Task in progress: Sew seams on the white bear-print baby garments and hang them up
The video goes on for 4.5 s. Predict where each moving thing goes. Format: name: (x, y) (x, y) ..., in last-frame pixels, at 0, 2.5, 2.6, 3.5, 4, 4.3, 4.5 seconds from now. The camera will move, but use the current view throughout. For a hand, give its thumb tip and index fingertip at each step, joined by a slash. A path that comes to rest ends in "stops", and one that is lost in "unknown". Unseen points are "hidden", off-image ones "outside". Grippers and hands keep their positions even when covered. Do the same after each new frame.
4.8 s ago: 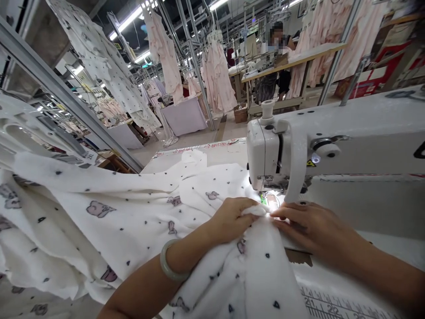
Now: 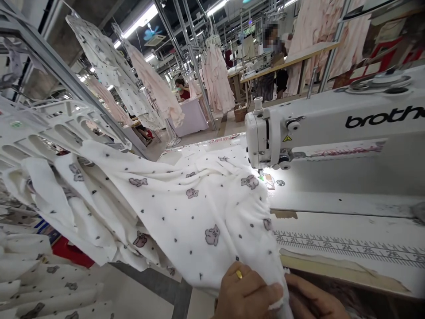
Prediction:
white bear-print garment: (199, 213) (203, 196) (200, 196) (200, 191) stops
left hand: (269, 290)/(281, 292) (240, 192)/(238, 190) (237, 185)/(237, 184) (244, 185)/(253, 181) (249, 189)/(240, 191) (243, 192)/(240, 193) (248, 193)/(257, 186)

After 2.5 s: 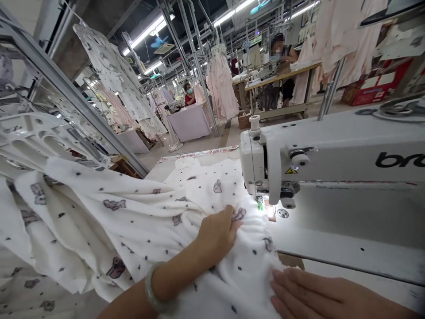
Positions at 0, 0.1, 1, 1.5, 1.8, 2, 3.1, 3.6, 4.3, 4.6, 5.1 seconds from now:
white bear-print garment: (189, 222) (186, 223) (187, 214) (189, 215) (187, 217) (187, 216) (192, 200) (189, 199) (189, 202) stops
left hand: (233, 220)/(231, 217) (230, 212)/(230, 210) (239, 211)/(250, 206) (244, 218)/(234, 218) (236, 220)/(234, 221) (241, 223)/(254, 215) (247, 200)/(245, 198) (246, 199)/(243, 200) (250, 221)/(252, 225) (251, 199)/(240, 211) (251, 219)/(251, 218)

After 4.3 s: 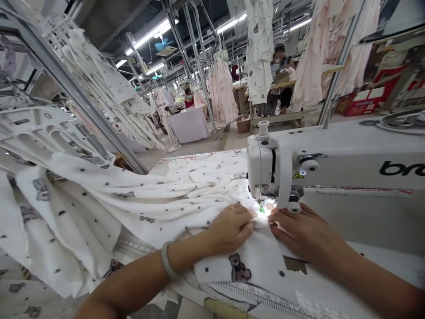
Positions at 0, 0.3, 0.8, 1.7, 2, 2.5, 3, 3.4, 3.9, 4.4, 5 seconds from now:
left hand: (254, 224)/(255, 229) (256, 203)/(244, 214) (254, 222)/(254, 221) (259, 233)/(259, 236) (257, 233)/(260, 232) (256, 224)/(260, 222) (252, 220)/(258, 215) (260, 252)/(259, 245) (262, 242)/(261, 238) (260, 232)/(258, 229) (257, 226)/(257, 227)
right hand: (276, 219)/(271, 223) (277, 219)/(264, 224) (280, 232)/(270, 235) (280, 233)/(286, 244) (281, 232)/(268, 227) (280, 227)/(269, 223) (282, 254)/(269, 254) (284, 286)/(273, 291) (281, 282)/(269, 284) (280, 274)/(265, 262) (278, 266)/(260, 248)

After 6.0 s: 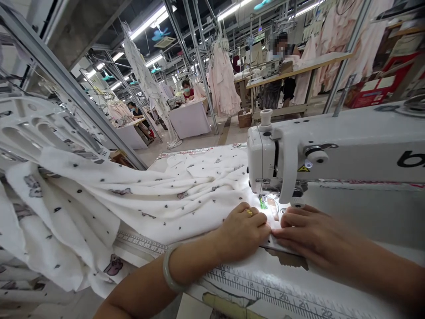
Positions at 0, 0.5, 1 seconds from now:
left hand: (265, 228)/(261, 230) (257, 228)/(264, 227) (249, 219)/(260, 207)
right hand: (280, 238)/(279, 245) (279, 230)/(275, 238) (277, 229)/(265, 215)

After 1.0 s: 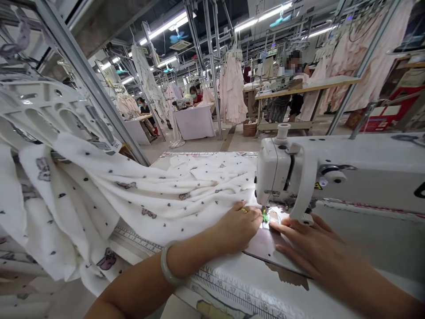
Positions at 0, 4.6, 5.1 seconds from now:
white bear-print fabric piece: hidden (234, 232) (216, 239)
left hand: (249, 229)/(262, 219) (175, 181)/(193, 170) (223, 193)/(233, 194)

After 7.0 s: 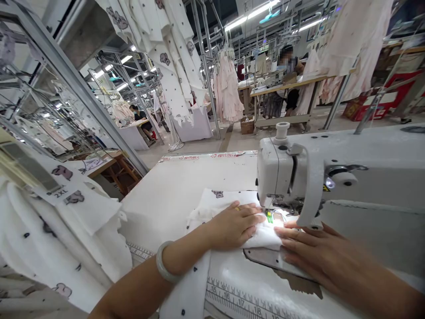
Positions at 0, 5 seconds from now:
left hand: (257, 229)/(267, 220) (271, 233)/(283, 233)
right hand: (287, 253)/(277, 250) outside/(332, 314)

